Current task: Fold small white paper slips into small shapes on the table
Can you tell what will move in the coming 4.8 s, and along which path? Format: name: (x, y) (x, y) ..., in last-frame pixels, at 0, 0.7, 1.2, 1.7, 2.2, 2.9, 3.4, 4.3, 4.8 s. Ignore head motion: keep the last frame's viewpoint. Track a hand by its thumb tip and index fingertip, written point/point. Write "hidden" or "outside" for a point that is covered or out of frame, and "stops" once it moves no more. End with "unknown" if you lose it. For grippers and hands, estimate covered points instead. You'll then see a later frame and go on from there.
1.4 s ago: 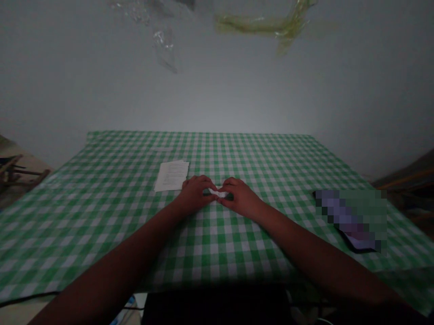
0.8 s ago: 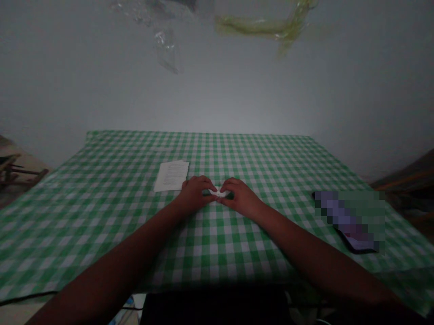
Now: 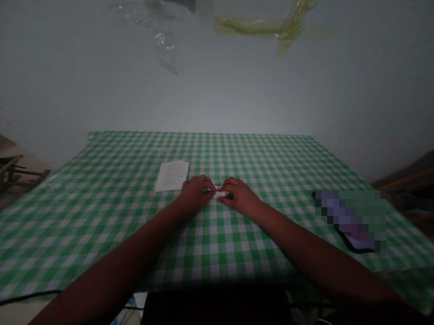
left hand: (213, 193)/(216, 192) (204, 189)/(215, 191) (218, 199)/(217, 192) (214, 197)/(216, 193) (217, 199)/(217, 193) (215, 196)/(217, 193) (214, 196)/(216, 193) (207, 192)/(217, 190) (216, 199)/(219, 193)

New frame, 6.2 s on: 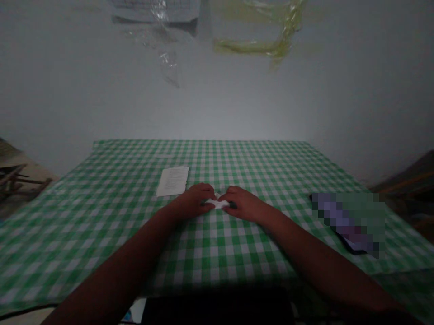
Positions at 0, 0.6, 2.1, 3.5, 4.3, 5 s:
small folded white paper slip: (218, 204) (218, 204) (215, 195) (216, 193) (216, 192) (231, 181)
left hand: (212, 206)/(217, 202) (212, 209)/(217, 204) (212, 194)/(211, 195) (209, 199)/(219, 196) (209, 200)/(208, 201) (213, 196)/(213, 196)
right hand: (224, 210)/(218, 204) (222, 210)/(216, 205) (220, 199)/(219, 198) (222, 203)/(220, 196) (223, 195)/(226, 196) (236, 182)/(235, 183)

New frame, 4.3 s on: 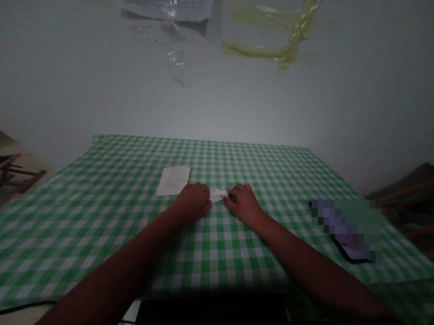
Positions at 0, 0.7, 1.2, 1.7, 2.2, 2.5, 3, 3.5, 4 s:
small folded white paper slip: (217, 194) (233, 183) (219, 198) (217, 205) (219, 201) (219, 201) (219, 200) (219, 198) (217, 193)
left hand: (210, 202)/(208, 202) (214, 198)/(214, 197) (214, 203)/(216, 203) (208, 209)/(220, 204) (215, 205)/(217, 205) (215, 202)/(214, 204) (216, 202)/(213, 205) (215, 200)/(213, 203) (212, 196)/(210, 198)
right hand: (224, 197)/(227, 198) (238, 185)/(237, 186) (220, 206)/(219, 205) (227, 206)/(224, 207) (225, 204)/(225, 207) (222, 199)/(226, 201) (222, 198)/(227, 200) (223, 198)/(223, 198) (219, 212)/(212, 201)

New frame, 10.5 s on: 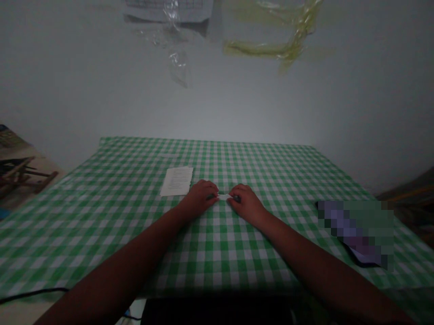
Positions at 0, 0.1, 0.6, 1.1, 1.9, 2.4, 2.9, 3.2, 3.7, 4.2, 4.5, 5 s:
left hand: (218, 199)/(217, 198) (218, 198)/(218, 198) (219, 198)/(221, 200) (217, 198)/(220, 200) (216, 196)/(217, 196) (215, 196)/(217, 196) (216, 196)/(217, 197) (215, 196)/(219, 196) (216, 195)/(218, 196) (215, 195)/(217, 194) (215, 198)/(221, 200) (215, 204)/(213, 206)
right hand: (229, 199)/(229, 200) (229, 199)/(228, 200) (229, 199)/(227, 200) (231, 197)/(227, 197) (234, 195)/(232, 196) (232, 198)/(230, 196) (232, 198)/(229, 198) (233, 197)/(230, 197) (235, 196)/(229, 198) (230, 197)/(226, 197) (228, 201)/(226, 202) (234, 205)/(231, 209)

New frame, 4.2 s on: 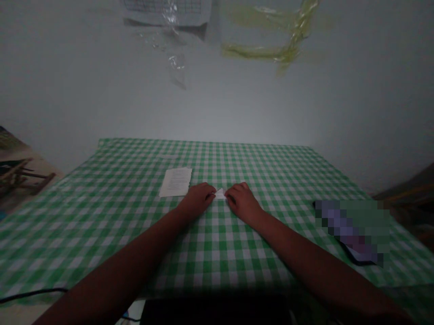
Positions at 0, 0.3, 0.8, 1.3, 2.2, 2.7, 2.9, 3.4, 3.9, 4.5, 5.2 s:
left hand: (214, 195)/(216, 195) (213, 199)/(220, 201) (213, 204)/(212, 207) (215, 203)/(214, 201) (219, 204)/(226, 198) (222, 206)/(229, 198) (222, 208)/(230, 198) (222, 207)/(227, 198) (221, 205)/(225, 201) stops
right hand: (228, 197)/(225, 197) (227, 201)/(224, 203) (232, 205)/(230, 209) (234, 199)/(235, 202) (233, 197)/(230, 194) (233, 196)/(229, 191) (233, 197)/(229, 195) (233, 200)/(226, 200) (233, 205)/(226, 207) (230, 203)/(227, 202) (228, 203)/(227, 202)

